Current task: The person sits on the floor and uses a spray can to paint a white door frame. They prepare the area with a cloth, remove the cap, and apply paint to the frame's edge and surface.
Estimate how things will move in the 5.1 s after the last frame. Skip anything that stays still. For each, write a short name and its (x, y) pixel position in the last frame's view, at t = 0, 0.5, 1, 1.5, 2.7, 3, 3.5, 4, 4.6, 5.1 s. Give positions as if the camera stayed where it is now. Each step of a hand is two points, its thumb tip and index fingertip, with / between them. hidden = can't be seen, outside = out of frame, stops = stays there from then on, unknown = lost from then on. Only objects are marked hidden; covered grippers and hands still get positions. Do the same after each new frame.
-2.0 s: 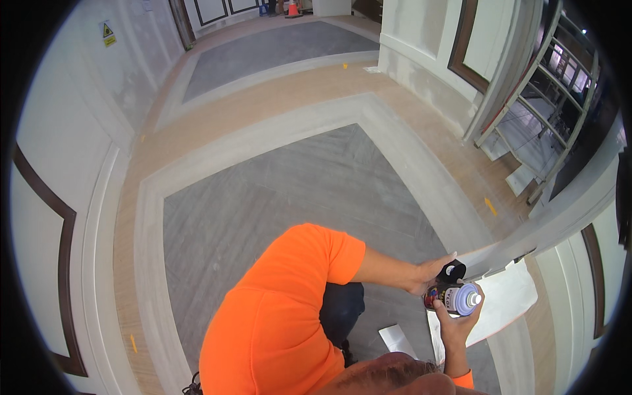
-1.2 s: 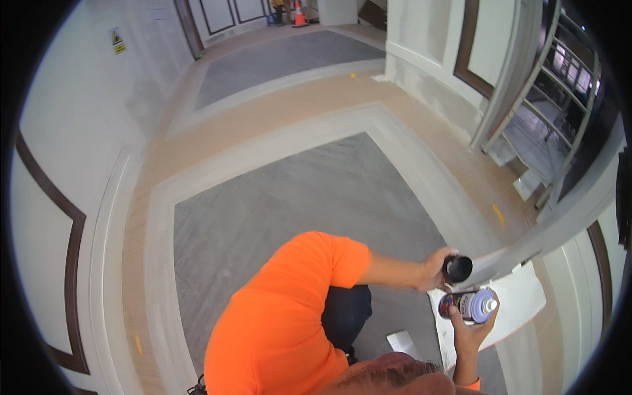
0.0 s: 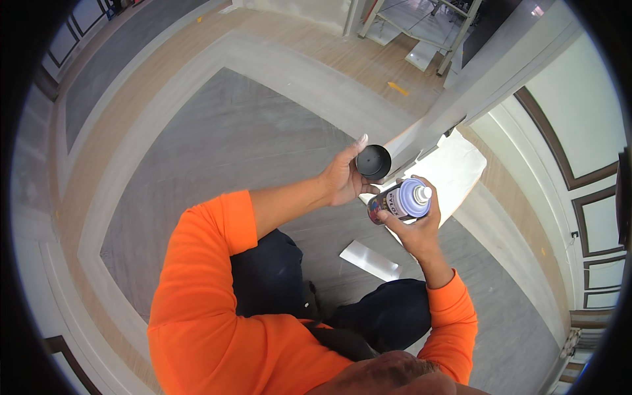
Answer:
spray paint can: (399, 201) (399, 201) (396, 206) (405, 203) (402, 207) (405, 210) (444, 218) (444, 251) (456, 233) (453, 238)
black spray can cap: (372, 162) (368, 161) (370, 161) (368, 160) (369, 162) (369, 168) (363, 206) (347, 223) stops
left hand: (360, 135)/(385, 154) (360, 136)/(381, 154) (360, 136)/(380, 154) (360, 139)/(381, 154) (365, 141)/(379, 156) (365, 149)/(375, 161) (372, 198)/(362, 200) (353, 221)/(351, 216) (446, 110)/(436, 98) (453, 123)/(442, 107)
right hand: (381, 214)/(412, 178) (384, 211)/(410, 177) (387, 216)/(406, 178) (391, 215)/(418, 179) (397, 217)/(417, 187) (392, 224)/(416, 189) (431, 222)/(464, 194) (426, 260)/(465, 229) (442, 234)/(477, 211) (441, 239)/(473, 218)

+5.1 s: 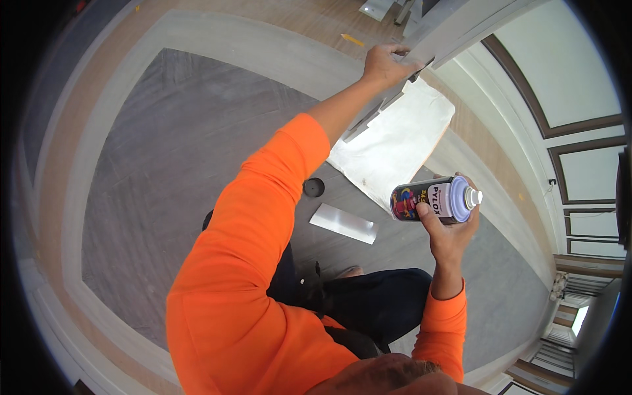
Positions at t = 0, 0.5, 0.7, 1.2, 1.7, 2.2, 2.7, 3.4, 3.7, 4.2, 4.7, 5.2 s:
left hand: (420, 67)/(406, 51) (419, 70)/(409, 51) (419, 68)/(407, 51) (409, 66)/(403, 53) (411, 64)/(401, 51) (410, 65)/(402, 50) (414, 64)/(400, 46) (418, 65)/(396, 43) (412, 71)/(390, 46) (414, 75)/(394, 39) (402, 77)/(382, 47) (400, 76)/(379, 49)

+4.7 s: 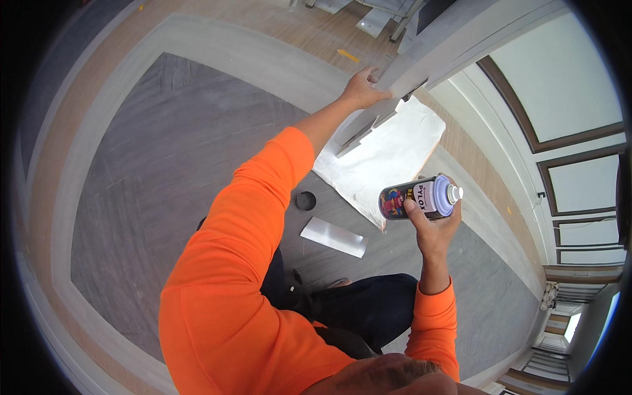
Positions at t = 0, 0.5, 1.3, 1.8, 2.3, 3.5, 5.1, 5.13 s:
spray paint can: (420, 198) (421, 198) (421, 199) (421, 200) (419, 198) (417, 199) (343, 268) (344, 267)
left hand: (393, 96)/(375, 68) (391, 95)/(372, 69) (392, 92)/(372, 70) (391, 96)/(370, 74) (392, 91)/(379, 60) (469, 101)/(442, 105) (408, 180)/(408, 179) (409, 180)/(409, 178)
right hand: (407, 201)/(437, 178) (408, 201)/(437, 178) (408, 201)/(437, 178) (408, 202)/(438, 178) (406, 201)/(436, 177) (396, 214)/(427, 173) (344, 282)/(340, 244) (344, 282)/(340, 244)

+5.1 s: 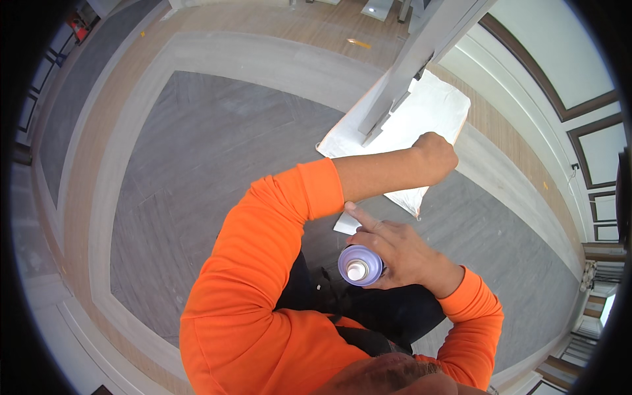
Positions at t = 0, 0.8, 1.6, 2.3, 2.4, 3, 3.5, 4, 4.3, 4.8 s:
spray paint can: (360, 265) (405, 221) (409, 209) (421, 183) (420, 183) (406, 196) (354, 204) (387, 170) (408, 162) (442, 145)
left hand: (430, 166)/(430, 164) (473, 137)/(475, 138) (450, 69)/(456, 62) (461, 70)/(465, 63) (461, 81)/(465, 72) (442, 139)/(443, 125) (437, 126)/(440, 112) (450, 137)/(457, 129) (458, 156)/(463, 148) (463, 270)/(463, 262)
right hand: (363, 278)/(354, 242) (382, 236)/(404, 193) (384, 225)/(414, 182) (413, 186)/(435, 159) (411, 185)/(433, 158) (387, 216)/(404, 171) (357, 219)/(358, 190) (383, 185)/(397, 157) (398, 169)/(416, 149) (437, 156)/(453, 141)

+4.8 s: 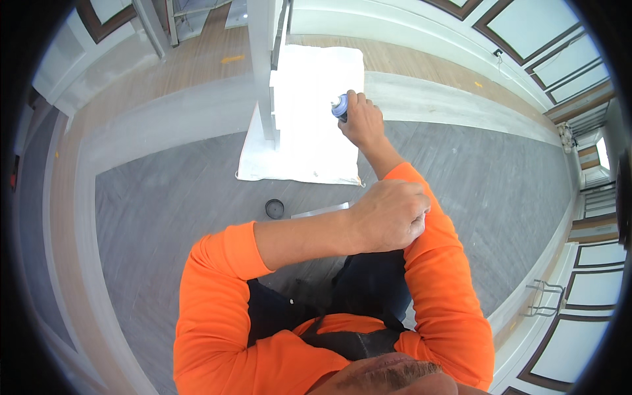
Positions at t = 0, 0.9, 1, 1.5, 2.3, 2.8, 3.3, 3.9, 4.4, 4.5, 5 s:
spray paint can: (343, 108) (397, 64) (403, 61) (412, 72) (407, 76) (352, 97) (346, 99) (359, 98) (329, 111) (328, 110) (336, 114)
left hand: (419, 218)/(415, 210) (415, 216)/(415, 197) (416, 213)/(416, 198) (419, 211)/(419, 205) (417, 244)/(411, 236) (417, 203)/(408, 200) (429, 203)/(420, 205) (369, 168)/(367, 157) (327, 155)/(330, 133) (325, 150)/(331, 140) (321, 132)/(338, 146)
right hand: (343, 121)/(350, 98) (380, 55)/(415, 52) (387, 50)/(422, 50) (404, 58)/(433, 68) (398, 63)/(425, 67) (343, 108)/(362, 87) (341, 110)/(355, 86) (352, 88)/(377, 77) (341, 109)/(329, 58) (331, 104)/(325, 57) (336, 95)/(352, 59)

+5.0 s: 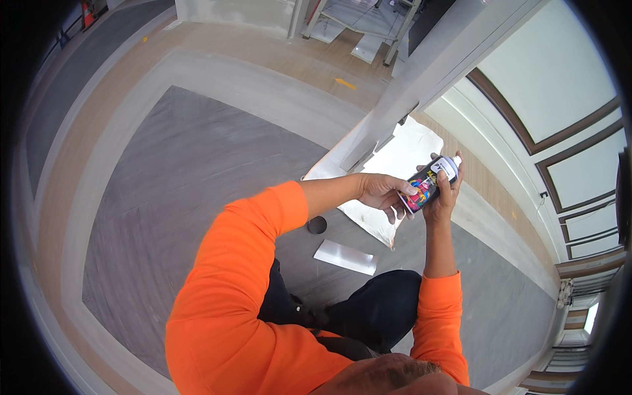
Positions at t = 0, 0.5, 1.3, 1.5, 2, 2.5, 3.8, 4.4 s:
spray paint can: (430, 184) (418, 182) (416, 188) (420, 188) stops
left hand: (415, 190)/(415, 207) (399, 179)/(402, 195) (358, 201)/(354, 197) (329, 185)/(322, 176) (350, 171)/(338, 131) (377, 161)/(367, 113) (408, 116)/(389, 81) (387, 115)/(371, 84)
right hand: (440, 171)/(457, 152) (428, 169)/(450, 156) (411, 174)/(436, 159) (417, 173)/(442, 160) (418, 174)/(442, 161) (419, 174)/(444, 162) (419, 177)/(445, 166) (416, 178)/(440, 165)

